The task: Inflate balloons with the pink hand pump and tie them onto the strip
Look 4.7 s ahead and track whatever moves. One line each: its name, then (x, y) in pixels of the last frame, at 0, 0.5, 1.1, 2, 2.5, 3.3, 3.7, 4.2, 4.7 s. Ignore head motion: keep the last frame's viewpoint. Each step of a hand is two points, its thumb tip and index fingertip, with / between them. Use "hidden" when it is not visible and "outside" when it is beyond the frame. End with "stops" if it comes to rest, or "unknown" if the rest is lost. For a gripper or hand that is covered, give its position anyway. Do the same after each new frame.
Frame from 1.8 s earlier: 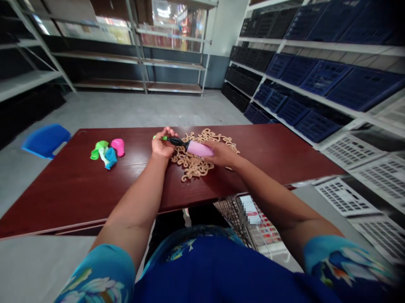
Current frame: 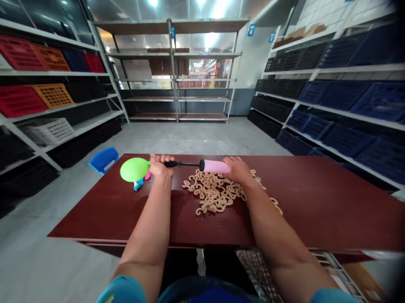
pink hand pump: (210, 166) (205, 168) (218, 177) (218, 191) (215, 188) (218, 185) (225, 186) (217, 189) (213, 189)
lime green balloon: (134, 169) (148, 172) (110, 181) (100, 194) (127, 174) (127, 161) (112, 177) (122, 162) (128, 176)
left hand: (152, 153)/(158, 163) (167, 152)/(171, 163) (139, 159)/(141, 169) (137, 167)/(140, 179) (165, 158)/(166, 171) (168, 153)/(172, 167) (154, 154)/(158, 168) (163, 159)/(165, 172) (166, 163)/(170, 173)
right hand: (225, 173)/(223, 165) (219, 174)/(219, 165) (233, 186)/(231, 172) (234, 204)/(233, 188) (231, 204)/(230, 187) (231, 198)/(231, 183) (238, 198)/(237, 183) (231, 203)/(230, 189) (225, 200)/(226, 188)

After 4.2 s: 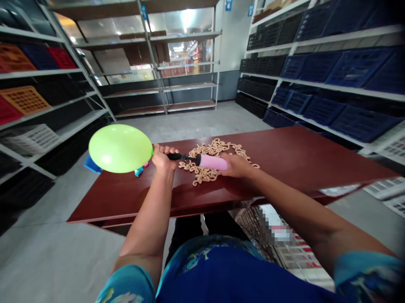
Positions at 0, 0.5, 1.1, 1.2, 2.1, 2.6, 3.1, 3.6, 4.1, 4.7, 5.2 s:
pink hand pump: (208, 162) (205, 163) (215, 159) (212, 159) (211, 158) (211, 156) (202, 155) (215, 156) (202, 155) (206, 156) (212, 154)
lime green balloon: (120, 148) (128, 161) (113, 158) (117, 158) (120, 155) (107, 140) (122, 147) (102, 148) (121, 147) (113, 146) (102, 137)
left hand: (157, 142)/(161, 154) (160, 146)/(165, 154) (149, 142)/(153, 150) (152, 142)/(157, 150) (154, 142)/(160, 148) (148, 136)/(152, 145) (159, 138)/(165, 145) (144, 136)/(149, 144) (160, 137)/(165, 145) (155, 138)/(161, 145) (149, 135)/(153, 143)
right hand: (221, 171)/(219, 161) (216, 170)/(216, 161) (226, 164)/(224, 156) (223, 165)/(223, 156) (221, 163)/(221, 155) (223, 162)/(222, 152) (213, 162)/(213, 153) (226, 161)/(225, 153) (213, 162)/(214, 154) (216, 162)/(216, 153) (223, 161)/(222, 151)

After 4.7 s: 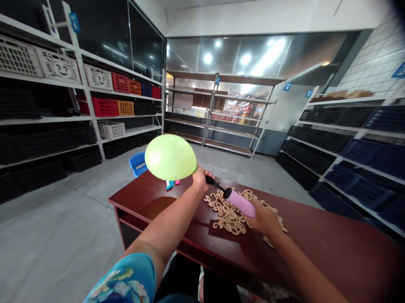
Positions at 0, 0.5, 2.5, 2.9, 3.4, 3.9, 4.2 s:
pink hand pump: (237, 200) (244, 202) (270, 215) stops
lime green balloon: (170, 157) (167, 149) (246, 167) (279, 171) (213, 153) (186, 155) (184, 159)
left hand: (200, 164)/(202, 172) (196, 160)/(196, 167) (246, 214)/(241, 215) (237, 199)/(234, 205) (203, 178)/(204, 182) (197, 182)/(198, 185) (198, 182)/(198, 185)
right hand: (246, 212)/(248, 203) (254, 215)/(255, 204) (238, 215)/(233, 209) (244, 195)/(235, 194) (228, 194)/(228, 194) (218, 196)/(217, 199) (234, 176)/(233, 177)

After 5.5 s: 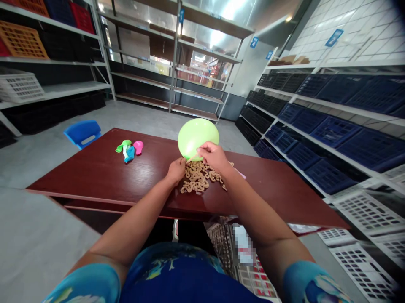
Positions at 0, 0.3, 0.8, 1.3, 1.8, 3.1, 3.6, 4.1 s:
lime green balloon: (198, 138) (196, 136) (188, 136) (209, 121) (199, 133) (196, 140) (190, 140) (188, 141)
beige curly strip piece: (199, 154) (166, 147) (183, 155) (195, 161) (193, 163) (194, 162) (192, 164) (195, 165)
left hand: (186, 160)/(187, 166) (187, 164)/(187, 166) (194, 153)/(191, 155) (190, 155)/(188, 157) (188, 157)/(190, 165) unknown
right hand: (197, 150)/(198, 152) (181, 141)/(176, 137) (191, 156)/(187, 159) (195, 160)/(195, 162) (198, 163)/(191, 163) (199, 161)/(195, 160) (193, 162)/(193, 163) (200, 156)/(200, 159)

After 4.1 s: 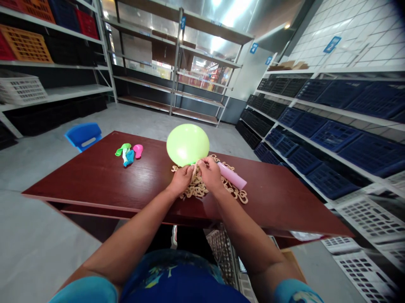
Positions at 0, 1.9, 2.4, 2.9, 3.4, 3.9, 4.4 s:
lime green balloon: (188, 145) (197, 146) hidden hidden hidden hidden hidden
blue balloon: (129, 157) (139, 156) (138, 158) (158, 170) (180, 171) (191, 170) (198, 177)
pale mint balloon: (125, 154) hidden (129, 153) (142, 173) (161, 170) (152, 158) (152, 158)
right hand: (200, 161)/(200, 163) (257, 237)/(252, 243) (195, 253)/(198, 261) (178, 200)/(178, 208) (178, 167)/(176, 168) (191, 168)/(185, 168) (205, 169)/(190, 176)

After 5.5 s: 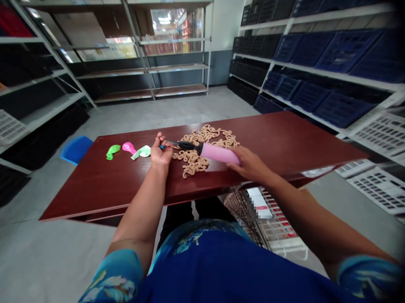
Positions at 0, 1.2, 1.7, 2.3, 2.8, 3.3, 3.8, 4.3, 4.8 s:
pink hand pump: (213, 152) (201, 158) (200, 154) (200, 151) (200, 154) (201, 154) (196, 159) (182, 131) (189, 129)
blue balloon: (163, 146) (158, 151) (154, 151) (154, 151) (154, 152) (155, 151) (152, 149) (138, 141) (115, 138)
left hand: (159, 136)/(160, 134) (169, 139)/(168, 140) (156, 140)/(162, 143) (156, 139)/(163, 143) (157, 138)/(164, 143) (157, 138)/(164, 143) (155, 136)/(161, 146) (135, 127)/(145, 135) (124, 126)/(134, 134)
right hand: (230, 164)/(226, 148) (219, 169)/(217, 155) (243, 159)/(241, 143) (267, 201)/(274, 191) (260, 200)/(257, 191) (240, 200)/(237, 198) (212, 170)/(208, 151) (199, 135)/(198, 129) (205, 134)/(204, 128)

